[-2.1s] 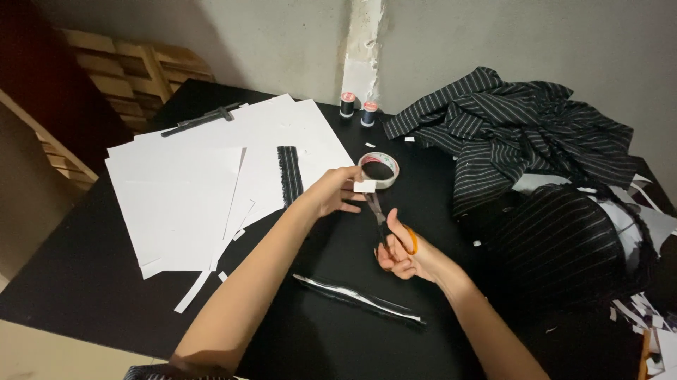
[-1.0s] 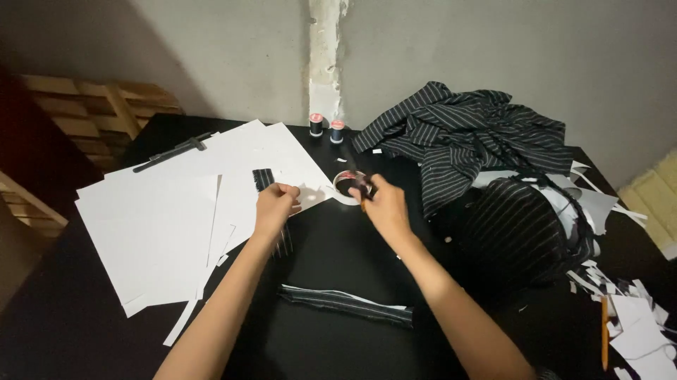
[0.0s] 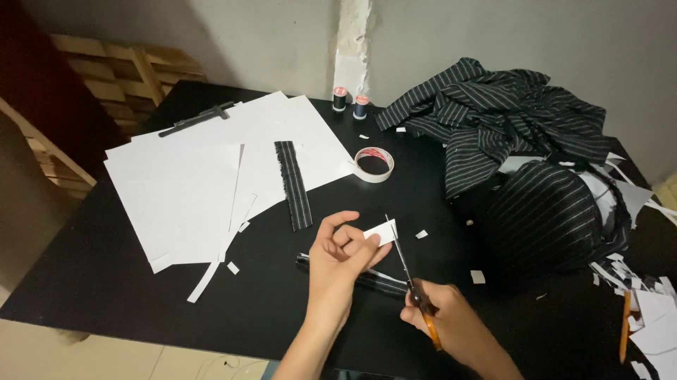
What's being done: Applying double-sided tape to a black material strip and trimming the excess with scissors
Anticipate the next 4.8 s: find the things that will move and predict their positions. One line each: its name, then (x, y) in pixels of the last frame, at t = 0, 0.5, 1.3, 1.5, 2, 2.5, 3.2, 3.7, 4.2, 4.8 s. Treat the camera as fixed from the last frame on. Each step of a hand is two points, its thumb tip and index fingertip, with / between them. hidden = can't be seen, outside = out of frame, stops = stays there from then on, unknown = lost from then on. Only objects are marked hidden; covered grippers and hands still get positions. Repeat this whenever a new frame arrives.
scissors with orange and black handles: (413, 287) (411, 287) (411, 286) (416, 286) (421, 302) (413, 295) (432, 246) (427, 238) (423, 233) (423, 233)
black pinstriped fabric strip with white edge: (365, 280) (365, 280) (365, 280) (365, 280) (365, 280) (365, 280) (365, 280) (365, 280) (365, 280) (333, 273)
small white piece of double-sided tape: (381, 233) (379, 236) (389, 247) (395, 252) (380, 235) (380, 243) (368, 236) (401, 314) (386, 293) (349, 271)
narrow white strip of double-sided tape: hidden (393, 228) (397, 232) (403, 234) (399, 246) (392, 247) (416, 215) (401, 211) stops
left hand: (376, 238)/(361, 217) (378, 241)/(362, 223) (390, 250)/(373, 230) (395, 255)/(385, 238) (372, 240)/(373, 238) (377, 244)/(378, 242) (355, 236)/(361, 241) (376, 319)/(395, 312) (342, 295)/(352, 278) (313, 260)/(311, 254)
right hand: (401, 314)/(411, 318) (411, 310)/(400, 326) (416, 309)/(406, 327) (411, 314)/(410, 318) (400, 317)/(433, 318) (409, 320)/(423, 332) (416, 270)/(448, 282) (447, 264)/(453, 241) (391, 294)/(388, 295) (344, 261)/(344, 234)

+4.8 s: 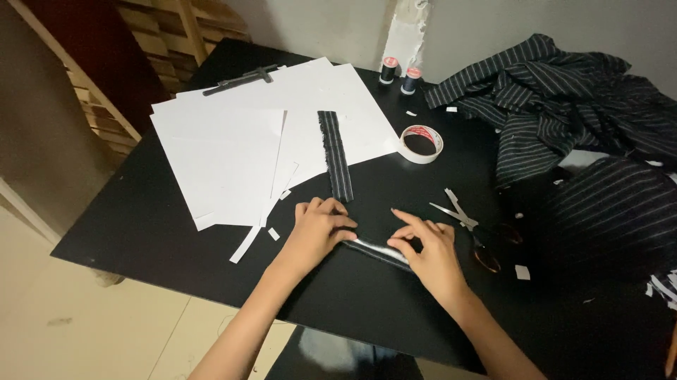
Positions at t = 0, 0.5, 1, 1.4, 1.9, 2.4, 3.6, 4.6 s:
black pinstriped fabric strip with white edge: (376, 251) (381, 221) (392, 201) (401, 185) (398, 194) (407, 181) (465, 106) (443, 76)
small white piece of double-sided tape: (395, 251) (392, 219) (390, 185) (397, 191) (396, 190) (397, 186) (488, 83) (487, 93)
left hand: (357, 236)/(354, 229) (370, 213)/(369, 207) (394, 196)/(390, 191) (384, 188)/(388, 184) (392, 193)/(401, 185) (395, 187)/(401, 181) (477, 78)/(481, 88) (482, 80)/(488, 91)
right hand: (390, 241)/(393, 214) (394, 227)/(398, 204) (395, 185)/(391, 180) (403, 192)/(406, 154) (402, 193)/(414, 150) (399, 189)/(415, 163) (489, 92)/(495, 87) (489, 103)/(489, 98)

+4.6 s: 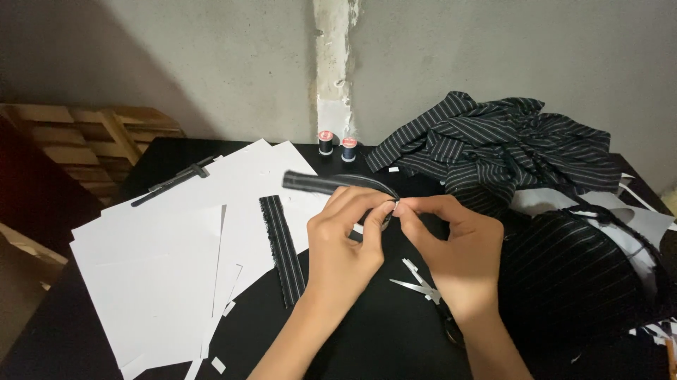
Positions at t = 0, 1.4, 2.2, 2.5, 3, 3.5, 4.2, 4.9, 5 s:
black pinstriped fabric strip with white edge: (357, 180) (341, 195) (342, 184) (359, 184) (400, 204) (384, 197) (364, 178) (367, 181) (363, 185)
left hand: (384, 201)/(394, 209) (395, 211)/(405, 213) (392, 205)/(399, 206) (399, 215)/(406, 216) (392, 207)/(402, 212) (394, 209)/(404, 216) (398, 211)/(409, 217) (407, 218)/(412, 220) (406, 215)/(408, 219)
right hand: (404, 211)/(403, 205) (404, 213)/(409, 207) (401, 208)/(406, 206) (408, 215)/(412, 217) (414, 215)/(417, 208) (416, 213)/(414, 214) (417, 221)/(417, 224) stops

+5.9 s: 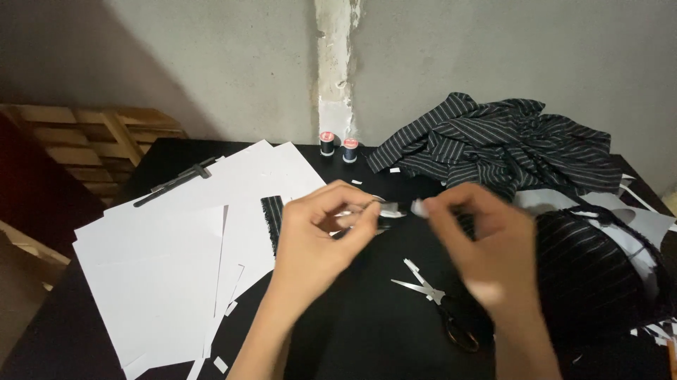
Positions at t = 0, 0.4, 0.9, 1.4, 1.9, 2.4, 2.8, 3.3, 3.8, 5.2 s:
black pinstriped fabric strip with white edge: (383, 212) (381, 243) (412, 248) (379, 202) (406, 253) (398, 252) (401, 252) (389, 235) (379, 220) (377, 243)
narrow white strip of double-sided tape: (411, 266) (411, 266) (411, 266) (411, 266) (411, 266) (411, 266) (411, 266) (411, 266) (411, 266) (422, 203)
left hand: (379, 209)/(381, 213) (368, 216)/(370, 227) (377, 205)/(379, 208) (387, 201)/(376, 212) (373, 198)/(373, 187) (356, 187)/(359, 200) (379, 213)/(389, 193) (360, 201)/(352, 211) (352, 207)/(356, 202) (364, 217)/(363, 217)
right hand: (426, 203)/(430, 210) (446, 201)/(431, 184) (401, 217)/(392, 202) (390, 213)/(386, 203) (383, 229)/(383, 245) (378, 230)/(378, 253) (389, 229)/(394, 260) (391, 223)/(380, 232) (399, 222)/(392, 225) (434, 192)/(424, 194)

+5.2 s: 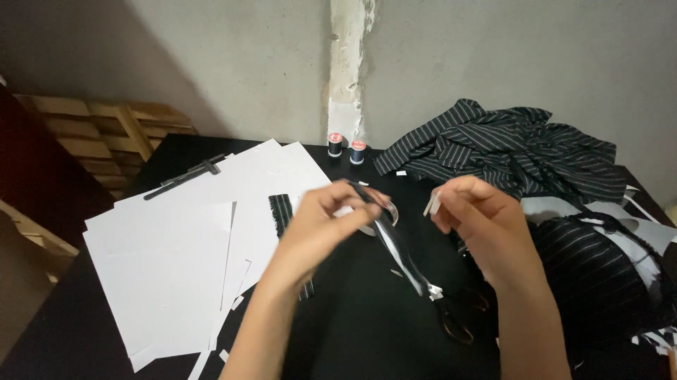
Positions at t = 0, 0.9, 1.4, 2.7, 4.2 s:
black pinstriped fabric strip with white edge: (390, 240) (415, 270) (393, 213) (403, 254) (396, 214)
narrow white strip of double-sided tape: (435, 203) (438, 212) (428, 198) hidden (436, 183)
narrow white strip of double-sided tape: (428, 207) (415, 219) (430, 217) (405, 232) (377, 195)
left hand: (378, 214)/(377, 214) (406, 226)/(407, 225) (382, 192)/(381, 196) (409, 226)/(398, 224) (377, 190)/(370, 174)
right hand: (446, 193)/(436, 194) (416, 224)/(436, 205) (437, 206)/(438, 192) (453, 203)/(408, 222) (452, 198)/(440, 176)

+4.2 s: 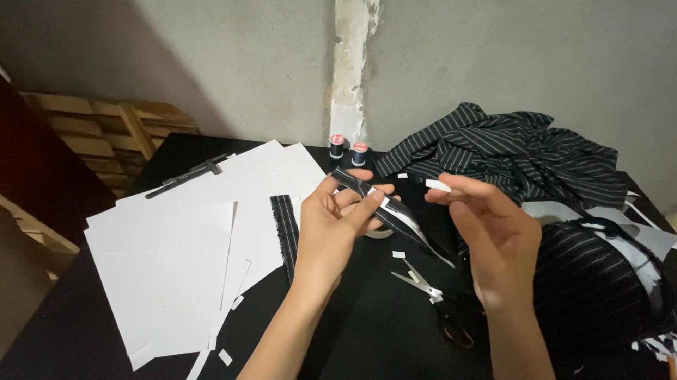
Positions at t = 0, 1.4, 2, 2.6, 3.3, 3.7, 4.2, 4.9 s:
black pinstriped fabric strip with white edge: (398, 216) (384, 177) (379, 193) (395, 185) (412, 221) (420, 201) (420, 198) (414, 201)
narrow white strip of double-sided tape: (438, 186) (435, 193) (435, 195) (428, 206) (459, 155) (478, 159) (468, 171) (456, 174)
narrow white strip of double-sided tape: (379, 197) hidden hidden hidden (409, 222) (416, 200) hidden hidden
left hand: (379, 192)/(372, 176) (417, 210)/(421, 203) (415, 214)/(421, 210) (419, 221)/(416, 221) (397, 213)/(400, 226) (414, 211)/(411, 209) (416, 214)/(416, 209) (403, 208)/(402, 221)
right hand: (453, 201)/(442, 179) (430, 207)/(521, 171) (433, 204)/(503, 159) (413, 220)/(472, 149) (413, 225)/(415, 215) (438, 208)/(435, 206) (427, 214)/(425, 210) (421, 218)/(417, 216)

